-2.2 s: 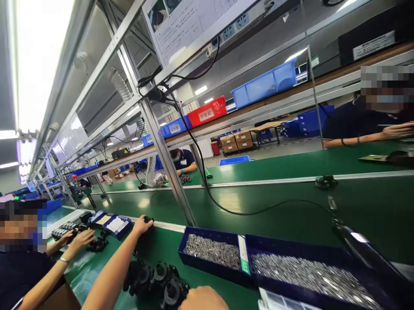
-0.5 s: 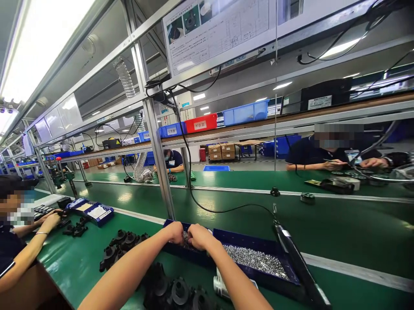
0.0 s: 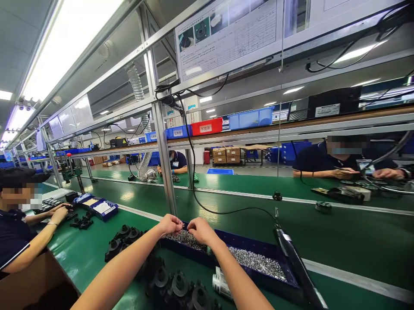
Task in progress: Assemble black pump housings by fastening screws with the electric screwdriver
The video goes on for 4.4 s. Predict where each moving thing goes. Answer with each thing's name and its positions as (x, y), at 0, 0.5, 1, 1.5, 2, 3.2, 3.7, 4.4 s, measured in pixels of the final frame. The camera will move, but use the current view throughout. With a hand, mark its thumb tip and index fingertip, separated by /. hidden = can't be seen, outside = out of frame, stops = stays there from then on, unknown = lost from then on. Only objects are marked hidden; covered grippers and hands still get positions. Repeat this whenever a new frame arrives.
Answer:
small silver screws: (182, 226) (188, 223) (197, 265) hidden hidden (197, 256) (190, 289) hidden
left hand: (186, 225)/(184, 225) (191, 224)/(190, 226) (195, 265)/(201, 272) (192, 275)/(204, 279) (199, 280)/(205, 282) (201, 265)/(198, 265) (184, 289)/(191, 295) (185, 296)/(197, 287)
right hand: (185, 228)/(187, 229) (192, 224)/(187, 224) (227, 297)/(215, 296) (222, 298)/(210, 300) (221, 296)/(207, 298) (202, 259)/(191, 248) outside/(193, 291) outside

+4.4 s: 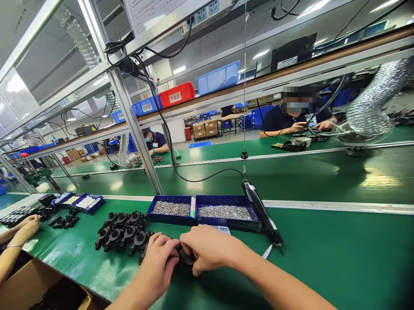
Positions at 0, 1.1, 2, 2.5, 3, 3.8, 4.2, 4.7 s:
small silver screws: hidden hidden hidden (169, 202) (166, 228) hidden hidden hidden
left hand: (174, 256)/(183, 246) (173, 216)/(176, 215) (168, 201)/(167, 200) (171, 200)/(170, 201) (165, 232)/(166, 230) (162, 234)/(166, 235) (163, 235)/(168, 238) (160, 240)/(164, 244)
right hand: (198, 271)/(192, 261) (197, 259)/(209, 264) (175, 206)/(177, 203) (175, 211)/(173, 211) (181, 241)/(170, 232) (177, 245)/(174, 232) stops

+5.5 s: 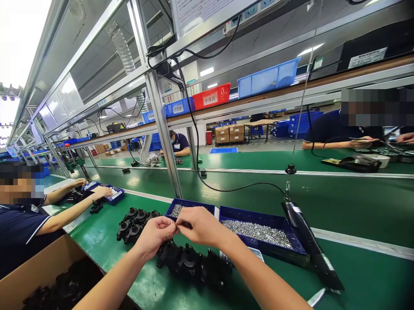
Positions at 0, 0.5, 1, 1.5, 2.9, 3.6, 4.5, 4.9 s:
small silver screws: (176, 225) (179, 250) hidden hidden hidden hidden hidden hidden
left hand: (178, 225)/(175, 228) (171, 249)/(179, 254) (169, 251)/(178, 257) (170, 256)/(183, 252) (185, 214)/(183, 212) (189, 206)/(187, 205) (176, 205)/(177, 207) (163, 237)/(170, 234)
right hand: (180, 228)/(177, 230) (197, 257)/(184, 261) (195, 275)/(190, 268) (191, 234)/(188, 234) (189, 240)/(184, 244) (197, 210)/(196, 211) (182, 211)/(181, 214) (180, 242)/(183, 243)

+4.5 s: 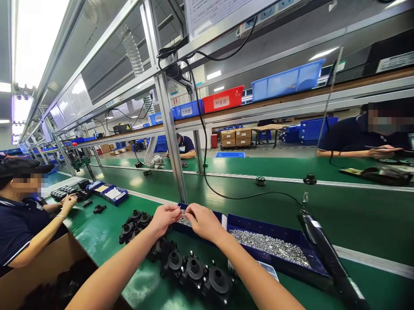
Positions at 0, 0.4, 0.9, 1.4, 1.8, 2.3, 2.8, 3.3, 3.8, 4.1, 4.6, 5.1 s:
small silver screws: hidden hidden hidden hidden hidden hidden hidden hidden (175, 211) (173, 213) (170, 217) (167, 221)
left hand: (182, 211)/(181, 213) (167, 245)/(175, 242) (166, 243)/(176, 235) (170, 244)/(179, 237) (173, 245)/(180, 240) (175, 227)/(178, 226) (199, 216)/(197, 212) (188, 209)/(186, 207) (177, 210)/(177, 212) (174, 210)/(173, 213) (173, 212)/(171, 215) (168, 217)/(169, 219)
right hand: (187, 218)/(186, 220) (185, 252)/(188, 252) (185, 258)/(186, 256) (175, 274)/(177, 274) (173, 278)/(173, 275) (201, 227)/(199, 226) (203, 227)/(206, 229) (169, 250)/(167, 252) (163, 258)/(164, 263) (166, 257)/(166, 267) (169, 242)/(167, 246) (169, 222)/(169, 226)

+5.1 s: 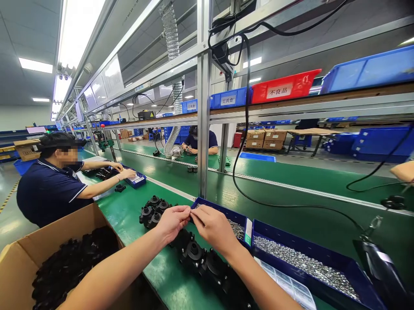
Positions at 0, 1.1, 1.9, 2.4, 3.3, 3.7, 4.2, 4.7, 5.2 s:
small silver screws: (190, 212) hidden hidden hidden (173, 212) (171, 225) (170, 241) (172, 235) hidden
left hand: (193, 209)/(192, 211) (180, 223)/(184, 222) (179, 224)/(184, 223) (176, 224)/(185, 225) (175, 213)/(179, 216) (168, 224)/(171, 222) (168, 236)/(168, 237) (170, 235)/(175, 234) (173, 236)/(177, 235)
right hand: (193, 213)/(191, 217) (198, 231)/(195, 236) (197, 218)/(196, 221) (194, 227)/(193, 231) (177, 215)/(175, 218) (176, 226)/(168, 226) (186, 246)/(187, 253) (186, 246)/(189, 250) (194, 246)/(195, 246)

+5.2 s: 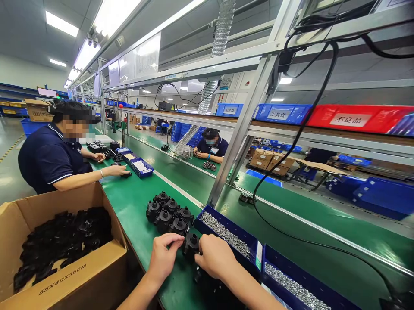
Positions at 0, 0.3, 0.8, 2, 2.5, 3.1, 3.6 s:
left hand: (182, 239)/(186, 239) (185, 240)/(189, 242) (187, 241)/(191, 244) (176, 250)/(182, 259) (212, 219)/(212, 218) (225, 201)/(224, 202) (212, 197)/(211, 197)
right hand: (201, 255)/(202, 254) (205, 256)/(204, 252) (197, 244)/(203, 249) (213, 226)/(214, 223) (216, 218)/(216, 218) (221, 206)/(221, 206) (222, 202)/(223, 199)

